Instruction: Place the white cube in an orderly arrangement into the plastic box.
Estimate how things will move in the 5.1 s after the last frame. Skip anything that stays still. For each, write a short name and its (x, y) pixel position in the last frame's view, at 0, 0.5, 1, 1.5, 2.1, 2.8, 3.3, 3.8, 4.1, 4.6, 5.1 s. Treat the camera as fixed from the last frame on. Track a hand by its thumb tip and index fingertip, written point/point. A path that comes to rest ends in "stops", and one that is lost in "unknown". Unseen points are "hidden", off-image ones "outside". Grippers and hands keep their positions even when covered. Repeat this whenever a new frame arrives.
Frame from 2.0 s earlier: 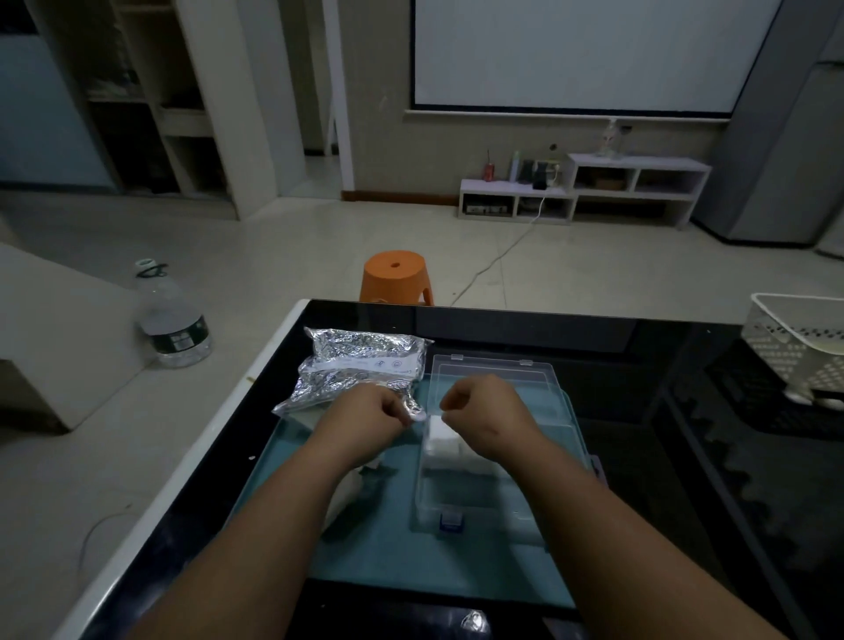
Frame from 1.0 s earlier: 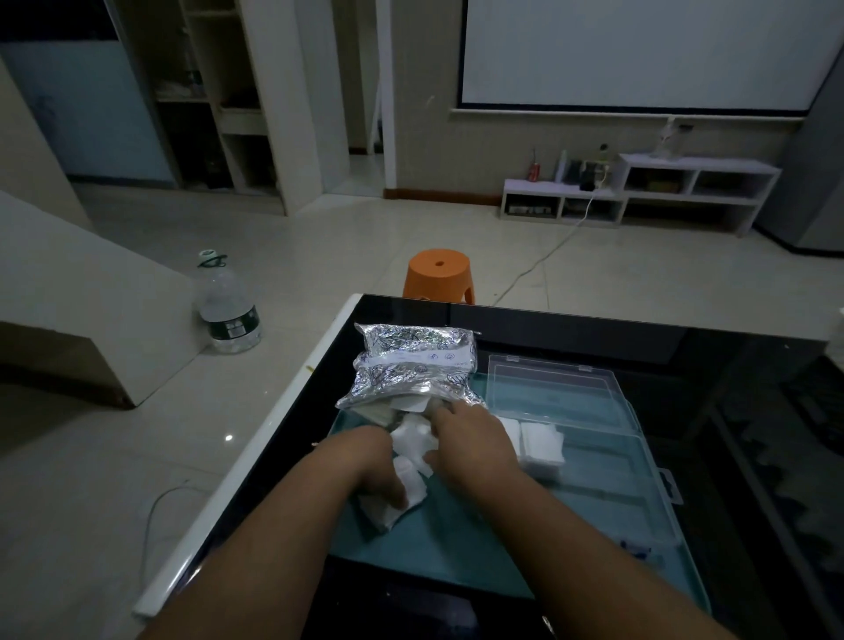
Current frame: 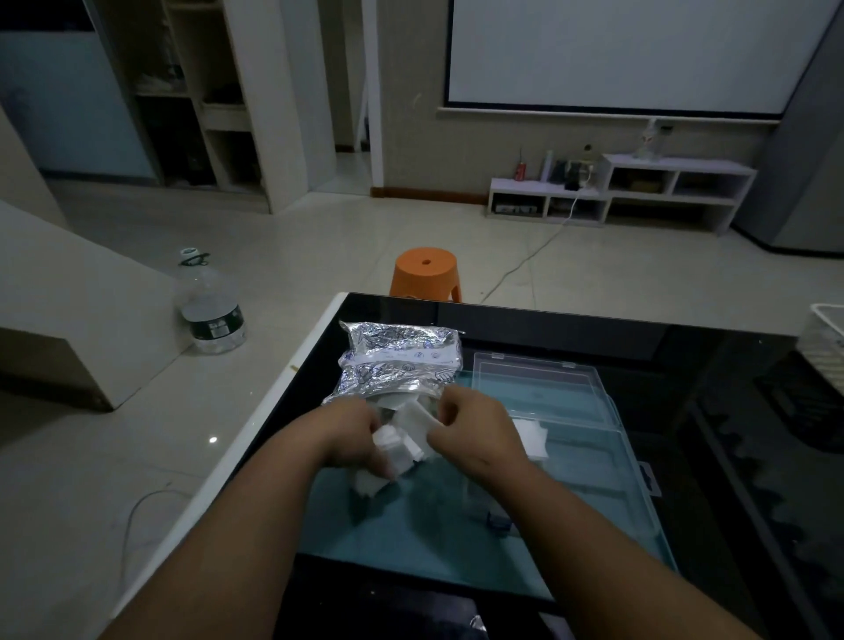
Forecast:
stack of white square pads: (394, 449) (455, 403) (494, 400) (496, 386) (483, 388) (491, 388) (497, 391) (493, 390) (496, 399) stops
left hand: (394, 475)/(390, 439) (452, 412)/(449, 412) (481, 416)/(488, 405) (490, 384)/(489, 389) (493, 386)/(494, 376) (516, 398)/(516, 366) (506, 375)/(518, 373) (480, 351)/(505, 369) (474, 347)/(521, 371) (477, 352)/(531, 382) (509, 406)/(524, 391)
right hand: (441, 433)/(444, 424) (518, 396)/(511, 402) (508, 400)/(515, 399) (504, 397)/(517, 385) (495, 392)/(526, 377) (474, 429)/(498, 320) (475, 434)/(497, 323) (485, 394)/(505, 373) (487, 437)/(503, 384) stops

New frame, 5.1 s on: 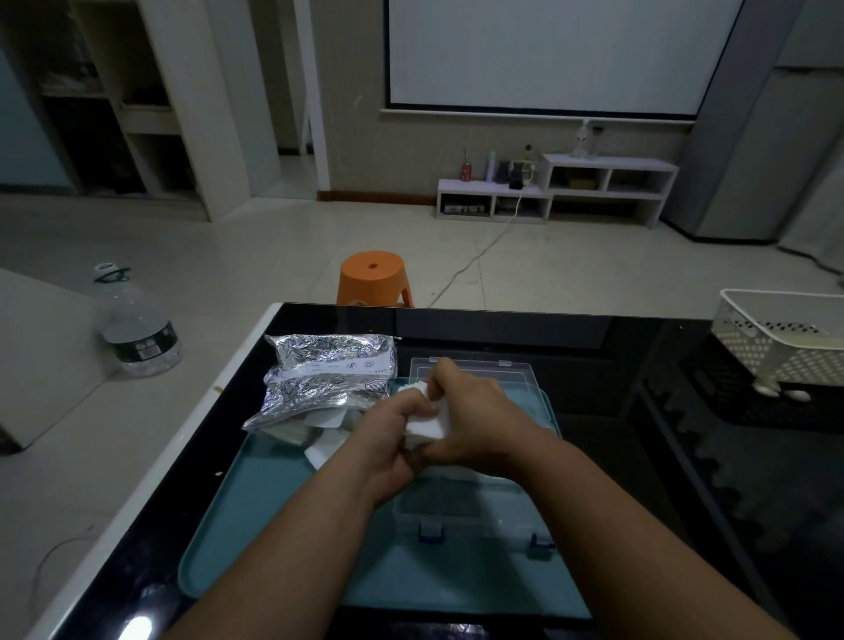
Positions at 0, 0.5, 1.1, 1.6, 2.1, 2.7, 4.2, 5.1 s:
silver foil bag: (327, 376) (327, 376) (327, 376) (327, 376) (327, 376) (327, 376) (324, 385) (327, 394)
stack of white square pads: (423, 413) (441, 391) (503, 427) (498, 443) stops
left hand: (434, 414)/(448, 398) (443, 386)/(444, 383) (493, 420)/(479, 409) (484, 432)/(485, 422) (495, 451)/(487, 426) (458, 425)/(466, 410) (278, 416)/(280, 419) (282, 381)/(280, 389)
right hand: (410, 451)/(424, 393) (453, 380)/(472, 378) (507, 414)/(510, 417) (504, 438)/(505, 435) (503, 449)/(498, 434) (502, 428)/(496, 423) (363, 394)/(381, 378) (368, 384)/(381, 376)

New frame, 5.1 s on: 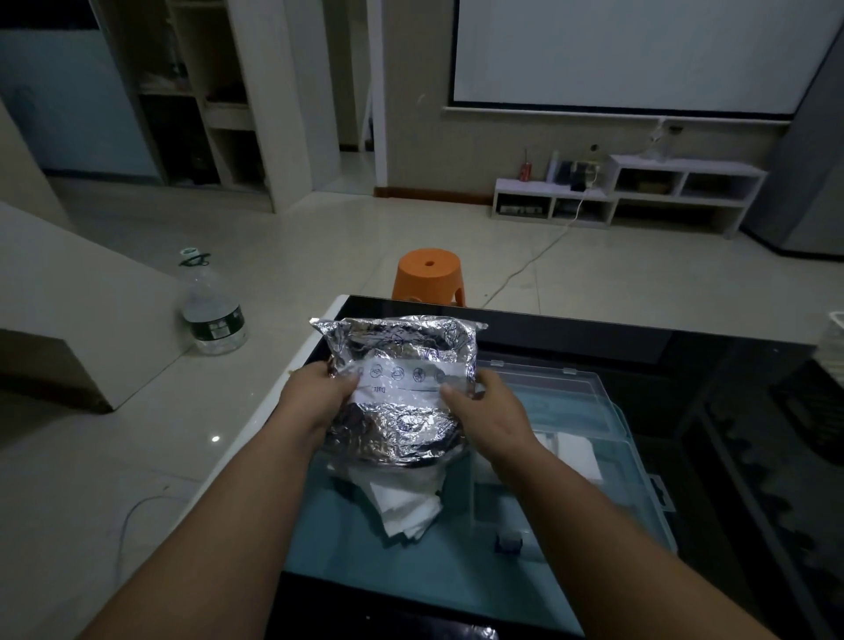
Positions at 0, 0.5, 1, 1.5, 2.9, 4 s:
silver foil bag: (400, 388) (406, 371) (401, 366) (409, 372) (420, 376) (420, 376)
stack of white square pads: hidden hidden (424, 431) (424, 431) (444, 430) (442, 434)
left hand: (357, 371)/(355, 379) (365, 392)/(362, 386) (347, 396)/(342, 386) (369, 385)/(379, 373) (435, 429)/(433, 420) (427, 426)/(441, 408)
right hand: (444, 383)/(455, 375) (450, 390)/(450, 383) (462, 399)/(462, 374) (485, 408)/(458, 384) (520, 464)/(501, 462) (517, 462)/(500, 464)

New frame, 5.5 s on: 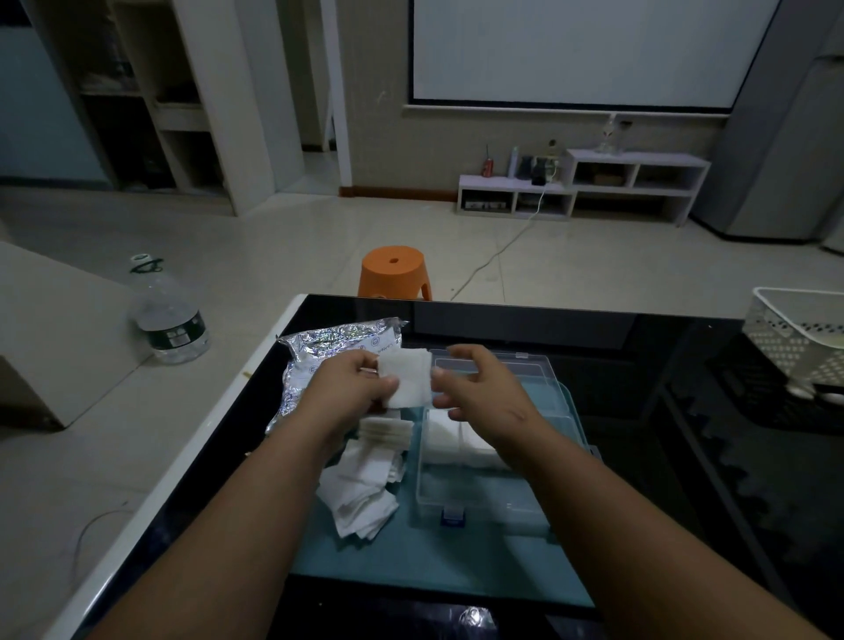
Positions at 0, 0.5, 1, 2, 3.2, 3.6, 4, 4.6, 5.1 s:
stack of white square pads: (405, 377) (440, 391) (448, 390) (430, 385) (313, 374) (323, 380) (372, 370) (393, 369) (411, 374)
left hand: (393, 384)/(390, 376) (401, 408)/(397, 391) (359, 483)/(373, 450) (404, 386)/(416, 387) (326, 358)/(338, 359) (331, 363)/(344, 362) (352, 325)/(381, 349) (404, 366)/(409, 360) (436, 399)/(447, 371)
right hand: (435, 368)/(444, 349) (442, 394)/(447, 373) (449, 391)/(453, 377) (437, 389)/(438, 376) (403, 422)/(398, 420) (406, 386)/(404, 378) (423, 355)/(423, 350) (403, 391)/(410, 340) (396, 419)/(414, 307)

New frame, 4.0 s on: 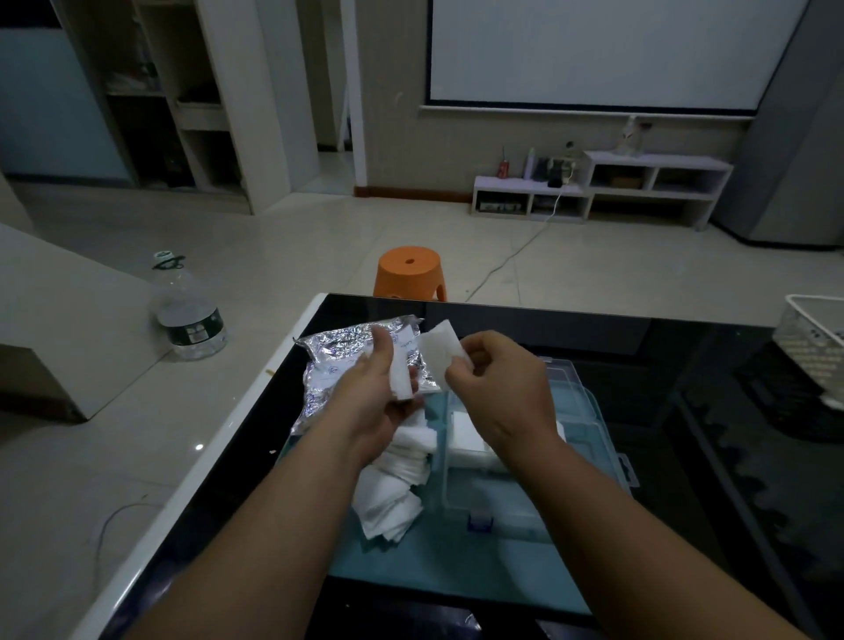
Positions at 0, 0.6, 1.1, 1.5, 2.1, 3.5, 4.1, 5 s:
stack of white square pads: (400, 371) (422, 371) (442, 376) (449, 384) (440, 381) (442, 365) (455, 434) (463, 416)
left hand: (382, 325)/(409, 350) (433, 367)/(435, 362) (467, 402)/(476, 373) (448, 355)/(478, 364) (440, 353)/(464, 363) (439, 354)/(449, 355) (447, 389)/(457, 395) (449, 388)/(453, 398)
right hand: (454, 356)/(454, 352) (433, 393)/(440, 341) (426, 421)/(445, 308) (422, 421)/(452, 309) (433, 405)/(452, 361) (445, 376)/(465, 357) (465, 442)/(465, 403) (450, 438)/(459, 395)

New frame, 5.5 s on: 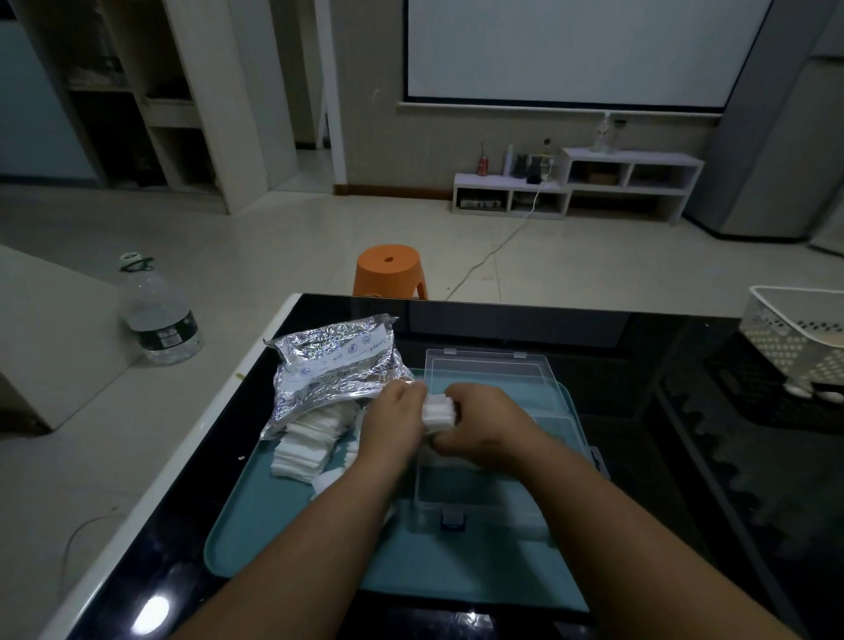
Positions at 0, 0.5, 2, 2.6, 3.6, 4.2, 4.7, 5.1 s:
stack of white square pads: (438, 414) (458, 396) (558, 421) (550, 431) (545, 440) (560, 435) stops
left hand: (428, 377)/(429, 395) (431, 389)/(435, 384) (547, 417)/(547, 411) (536, 421)/(537, 416) (540, 421)/(540, 417) (410, 412)/(429, 404) (361, 457)/(397, 416) (398, 459)/(402, 431)
right hand: (431, 439)/(436, 416) (453, 387)/(473, 363) (566, 412)/(577, 412) (572, 419)/(568, 416) (569, 422)/(558, 414) (475, 405)/(466, 397) (425, 418)/(409, 415) (440, 409)/(422, 402)

